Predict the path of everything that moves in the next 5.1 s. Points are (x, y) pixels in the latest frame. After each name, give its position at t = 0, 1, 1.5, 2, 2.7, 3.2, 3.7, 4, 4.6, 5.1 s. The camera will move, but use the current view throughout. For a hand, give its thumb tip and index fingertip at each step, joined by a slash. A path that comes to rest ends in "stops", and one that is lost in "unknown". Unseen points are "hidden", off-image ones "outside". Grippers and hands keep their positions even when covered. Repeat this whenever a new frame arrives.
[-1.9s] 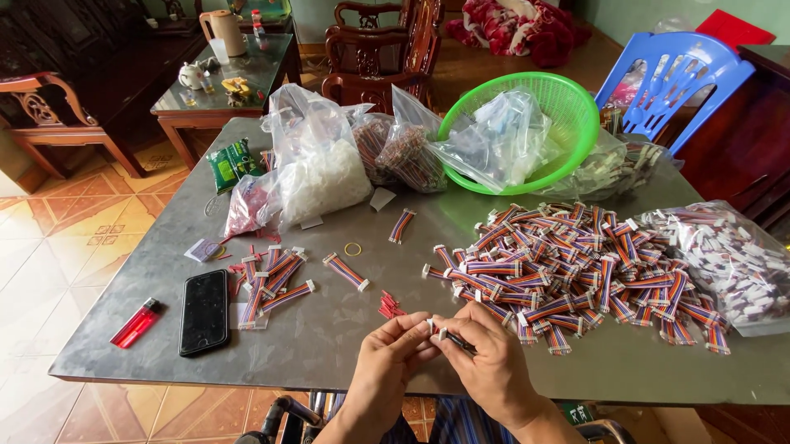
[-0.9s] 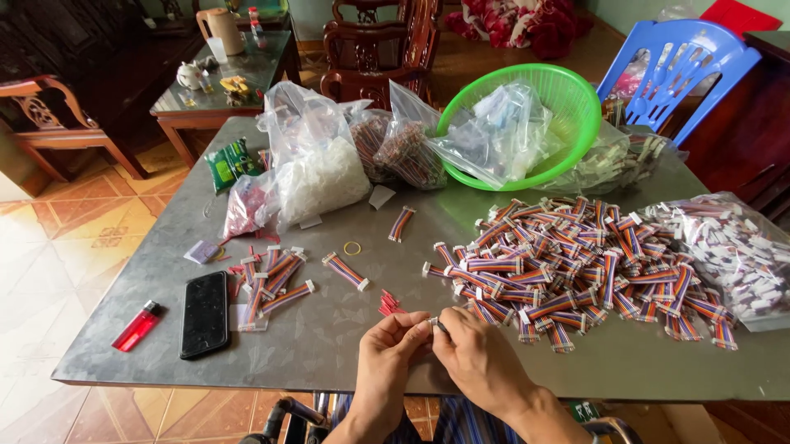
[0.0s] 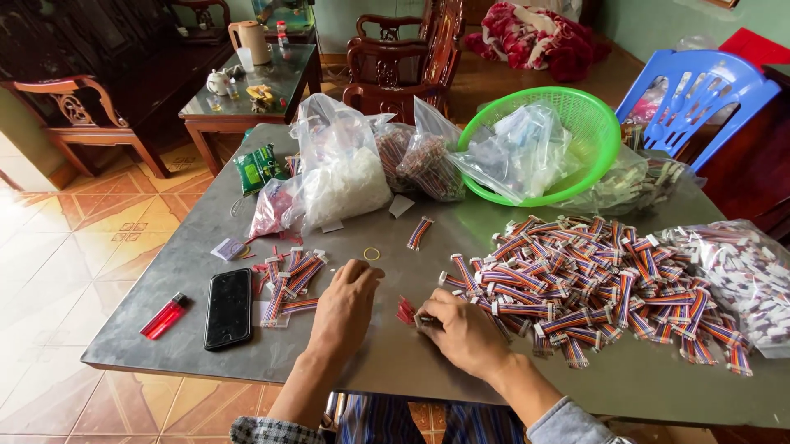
small black tool with white tip: (427, 321) (464, 331) (465, 327) (451, 326) (452, 305) (438, 308) (483, 315) (473, 330) (462, 331) (456, 327)
multicolored ribbon cable: (299, 306) (299, 306) (299, 306) (299, 306) hidden hidden (437, 291) (451, 310) (442, 320) (447, 324)
left hand: (373, 284)/(381, 275) (436, 321)/(437, 314) (438, 320)/(440, 315) (445, 325)/(446, 322) (336, 306)/(341, 299) (346, 271)/(348, 262) (406, 299)/(405, 291) (427, 311)/(430, 304) (438, 320)/(444, 315) (443, 323)/(444, 321)
right hand: (418, 329)/(421, 320) (449, 332)/(446, 315) (461, 329)/(473, 341) (450, 329)/(462, 344) (447, 310)/(451, 311) (436, 312)/(435, 310) (473, 320)/(457, 310) (467, 335)/(454, 307) (445, 334)/(440, 310) (453, 327)/(468, 340)

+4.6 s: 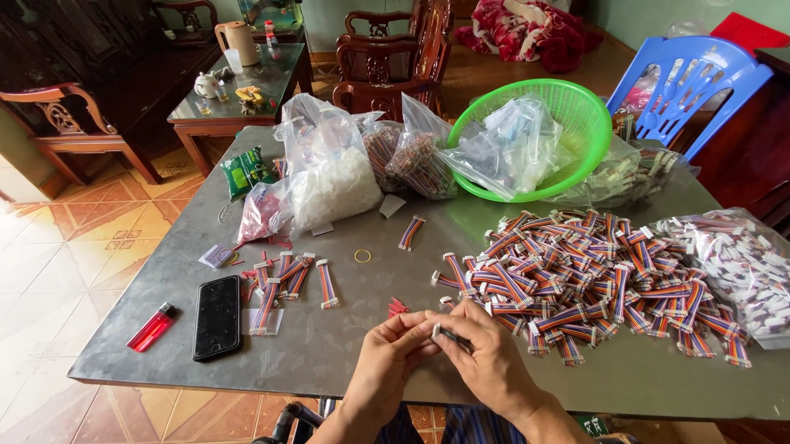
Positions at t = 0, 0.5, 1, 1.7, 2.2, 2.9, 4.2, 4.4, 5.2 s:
small black tool with white tip: (452, 337) (447, 331) (442, 320) (420, 317) (480, 306) (458, 336) (459, 316) (508, 277) (411, 325)
multicolored ribbon cable: (326, 284) (326, 284) (326, 284) (351, 293) (374, 286) (442, 324) (444, 314) hidden hidden
left hand: (428, 326)/(434, 320) (433, 329)/(435, 326) (421, 321)/(421, 312) (357, 295)/(345, 276) (375, 290)/(388, 281) (431, 321)/(433, 315) (409, 310)/(406, 299) (324, 292)/(293, 261) (338, 291)/(339, 281)
right hand: (434, 341)/(429, 316) (444, 332)/(460, 345) (445, 325)/(448, 318) (427, 320)/(429, 316) (463, 309)/(455, 303) (450, 334)/(442, 312) (465, 319)/(463, 313) (497, 288)/(505, 280) (414, 328)/(415, 324)

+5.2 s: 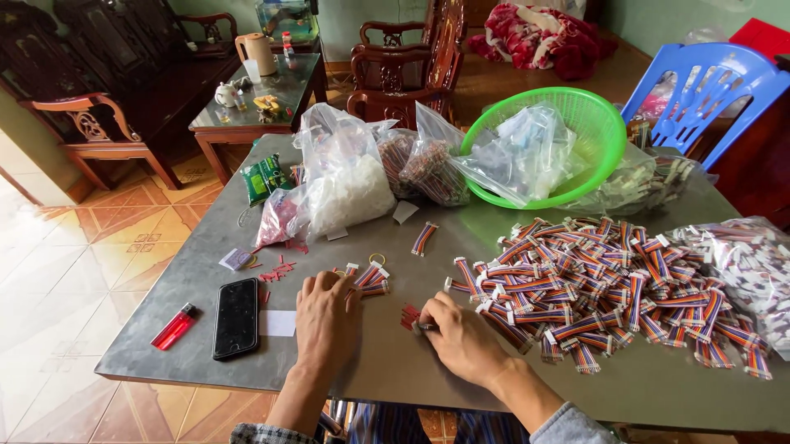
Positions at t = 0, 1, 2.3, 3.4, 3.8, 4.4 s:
small black tool with white tip: (426, 327) (494, 333) (469, 332) (491, 306) (443, 312) (445, 313)
multicolored ribbon cable: hidden (457, 319) (462, 329) (474, 301) hidden hidden
multicolored ribbon cable: hidden (362, 290) (362, 290) (362, 290) (361, 289) (376, 265)
left hand: (355, 293)/(356, 282) (439, 313)/(440, 308) (457, 330)/(458, 326) (409, 308)/(411, 297) (346, 301)/(343, 290) (353, 281)/(354, 272)
right hand: (429, 330)/(430, 327) (482, 336)/(474, 309) (469, 339)/(484, 352) (492, 313)/(492, 307) (437, 321)/(435, 314) (441, 319)/(432, 311)

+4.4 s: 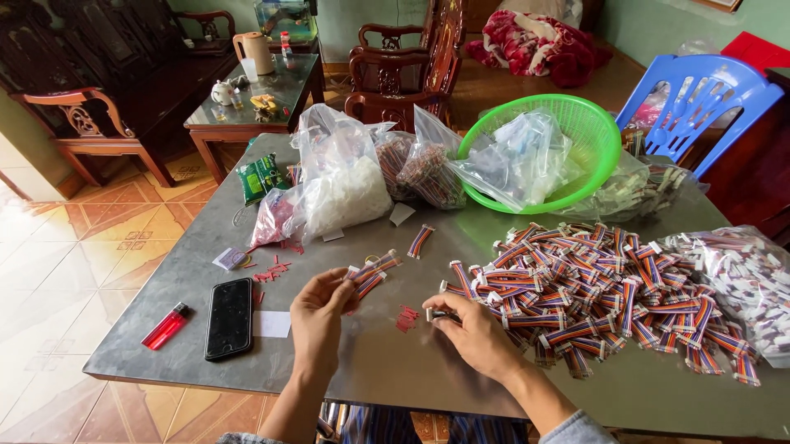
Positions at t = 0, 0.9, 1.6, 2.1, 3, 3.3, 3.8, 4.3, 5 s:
small black tool with white tip: (441, 316) (462, 337) (459, 331) (460, 323) (422, 320) (451, 316) (441, 311) (448, 313) (456, 328)
multicolored ribbon cable: (373, 268) (450, 324) (448, 330) (448, 327) hidden hidden hidden hidden hidden
multicolored ribbon cable: (368, 286) (368, 286) (368, 286) (368, 286) (369, 288) (379, 277) (399, 255) (416, 275) (443, 320)
left hand: (349, 283)/(350, 274) (437, 324)/(439, 317) (441, 327)/(445, 326) (441, 326)/(444, 325) (373, 304)/(376, 296) (385, 287)/(387, 285) (387, 283)/(388, 279) (392, 296)/(394, 284) (432, 318)/(435, 312)
right hand: (436, 322)/(427, 314) (463, 334)/(450, 317) (457, 336)/(475, 349) (454, 337)/(465, 332) (419, 327)/(412, 318) (438, 324)/(437, 327) (425, 329)/(441, 330) (438, 325)/(442, 325) (450, 330)/(446, 310)

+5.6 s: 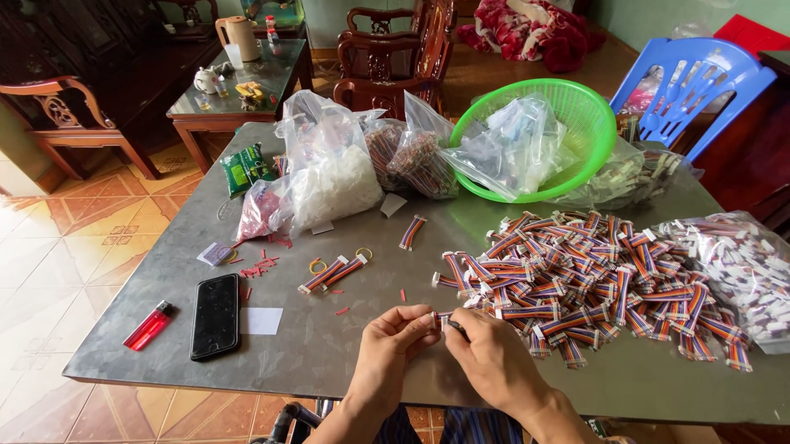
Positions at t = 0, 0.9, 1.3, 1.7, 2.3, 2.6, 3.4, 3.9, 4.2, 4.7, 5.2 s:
small black tool with white tip: (453, 324) (464, 310) (485, 291) (472, 317) (477, 311) (479, 324) (438, 335) (441, 324) (438, 328) (436, 331) (502, 289)
multicolored ribbon cable: (441, 321) (450, 319) (477, 300) hidden hidden hidden hidden hidden hidden hidden hidden
multicolored ribbon cable: (343, 271) (343, 271) (360, 272) (378, 272) (400, 272) (422, 288) (423, 321) (430, 322) (433, 323) (432, 329) hidden
left hand: (430, 317)/(432, 313) (435, 319)/(437, 318) (364, 274)/(364, 256) (372, 264)/(376, 258) (389, 305)/(386, 295) (399, 312)/(402, 297) (420, 322)/(428, 316) (424, 324)/(427, 317) (429, 326)/(428, 323) (429, 330)/(427, 329) (361, 271)/(359, 249)
right hand: (449, 328)/(467, 343) (451, 330)/(458, 330) (479, 301)/(479, 287) (466, 328)/(462, 313) (475, 320)/(473, 311) (462, 330)/(451, 315) (428, 335)/(417, 310) (442, 330)/(457, 342) (439, 329)/(451, 342) (437, 334)/(446, 343) (493, 304)/(499, 284)

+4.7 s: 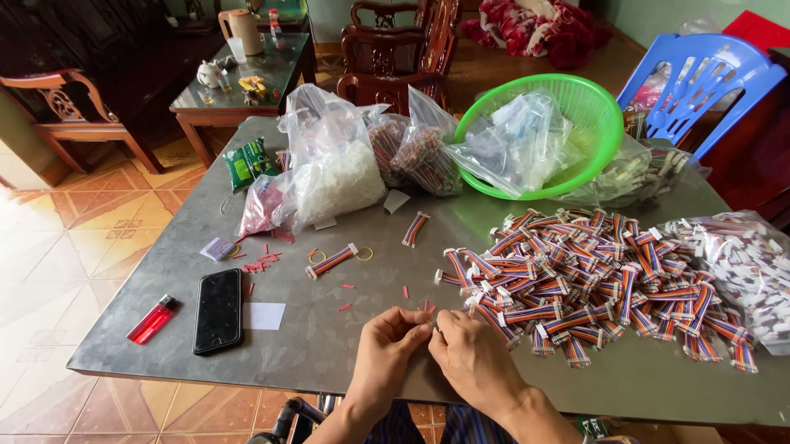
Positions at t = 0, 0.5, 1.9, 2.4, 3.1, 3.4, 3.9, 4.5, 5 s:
small black tool with white tip: (437, 326) (504, 283) (444, 305) (460, 325) (443, 331) (453, 314) (436, 333) (440, 319) (441, 319)
multicolored ribbon cable: (332, 261) hidden (410, 276) (415, 283) (416, 323) (424, 316) (416, 318) (427, 316) (429, 317)
left hand: (430, 324)/(428, 323) (362, 264)/(360, 242) (396, 297)/(395, 288) (398, 302)/(401, 289) (416, 314)/(423, 306) (418, 315)/(423, 309) (418, 314)/(425, 308) (423, 316)/(426, 311) (425, 317)/(429, 314)
right hand: (438, 328)/(447, 338) (495, 298)/(501, 279) (434, 308)/(430, 303) (440, 325)/(432, 317) (426, 330)/(416, 308) (427, 328)/(425, 311) (427, 331)/(418, 305) (439, 325)/(454, 335) (440, 325)/(454, 337)

